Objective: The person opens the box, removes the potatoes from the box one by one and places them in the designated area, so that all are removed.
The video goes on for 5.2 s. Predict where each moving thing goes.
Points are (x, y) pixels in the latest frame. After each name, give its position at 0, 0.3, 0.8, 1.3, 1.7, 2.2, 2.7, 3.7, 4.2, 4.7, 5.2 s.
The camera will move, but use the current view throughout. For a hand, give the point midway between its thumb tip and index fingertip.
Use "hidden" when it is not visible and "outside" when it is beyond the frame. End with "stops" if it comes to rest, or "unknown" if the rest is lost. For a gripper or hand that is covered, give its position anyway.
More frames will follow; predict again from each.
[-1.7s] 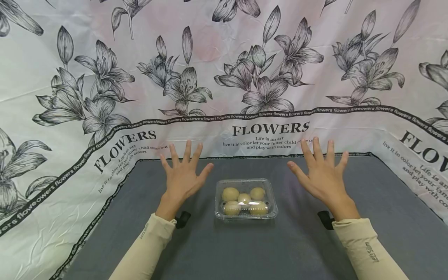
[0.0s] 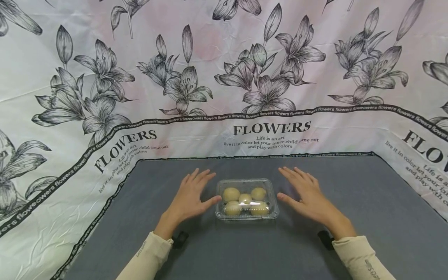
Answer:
left hand: (222, 184) (225, 188) (227, 196) (229, 200) (230, 201) (231, 202) (231, 201) (230, 200) (228, 200) stops
right hand: (281, 181) (278, 186) (273, 193) (270, 198) (269, 198) (268, 199) (267, 199) (268, 197) stops

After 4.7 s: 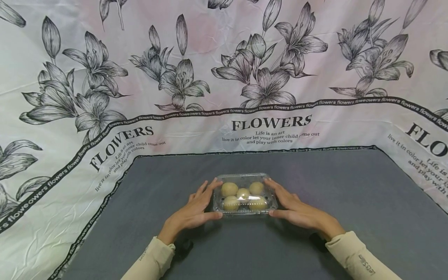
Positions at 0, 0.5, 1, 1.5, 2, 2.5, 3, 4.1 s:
right hand: (268, 194) (269, 192) (267, 193) (266, 191) (266, 181) (265, 177) (266, 173) (265, 166)

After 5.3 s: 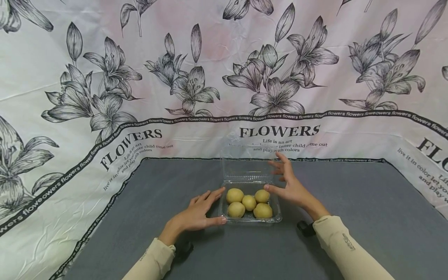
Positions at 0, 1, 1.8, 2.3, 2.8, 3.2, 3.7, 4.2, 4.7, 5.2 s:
right hand: (274, 167) (273, 170) (276, 175) (276, 178) (268, 197) (267, 203) (266, 205) (264, 206) (261, 209) (261, 210)

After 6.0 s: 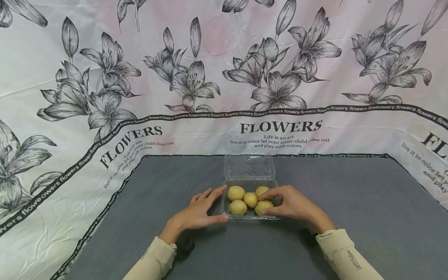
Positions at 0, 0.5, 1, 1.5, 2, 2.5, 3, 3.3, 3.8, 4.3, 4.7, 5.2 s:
small yellow potato: (264, 208) (266, 205) (268, 199) (277, 191) (289, 187) (296, 191) stops
right hand: (263, 206) (265, 202) (268, 195) (278, 188) (291, 184) (296, 187) (297, 190) (297, 189) (297, 190) (297, 188) (296, 180) (286, 181)

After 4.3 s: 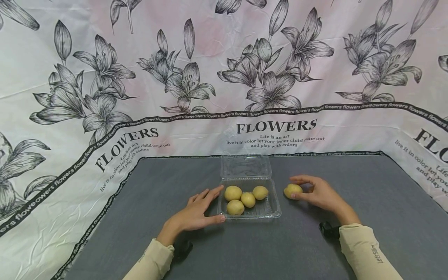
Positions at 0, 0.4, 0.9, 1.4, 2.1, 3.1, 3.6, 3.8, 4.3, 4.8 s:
right hand: (293, 186) (291, 179) (282, 180) (272, 187) (266, 191) (264, 191) (263, 193) (262, 193) stops

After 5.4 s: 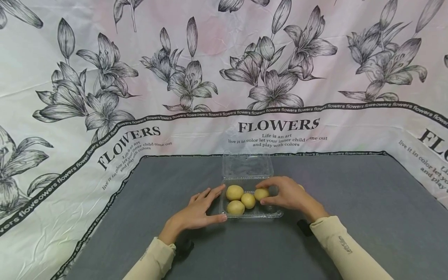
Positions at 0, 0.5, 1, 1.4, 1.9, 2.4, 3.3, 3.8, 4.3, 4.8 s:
small yellow potato: (262, 194) (263, 192) (265, 189) (271, 187) (279, 186) (288, 185) (303, 184) (310, 185) (314, 189) (314, 191)
right hand: (262, 194) (262, 192) (266, 190) (272, 188) (279, 187) (289, 185) (303, 183) (310, 184) (313, 187) (313, 189)

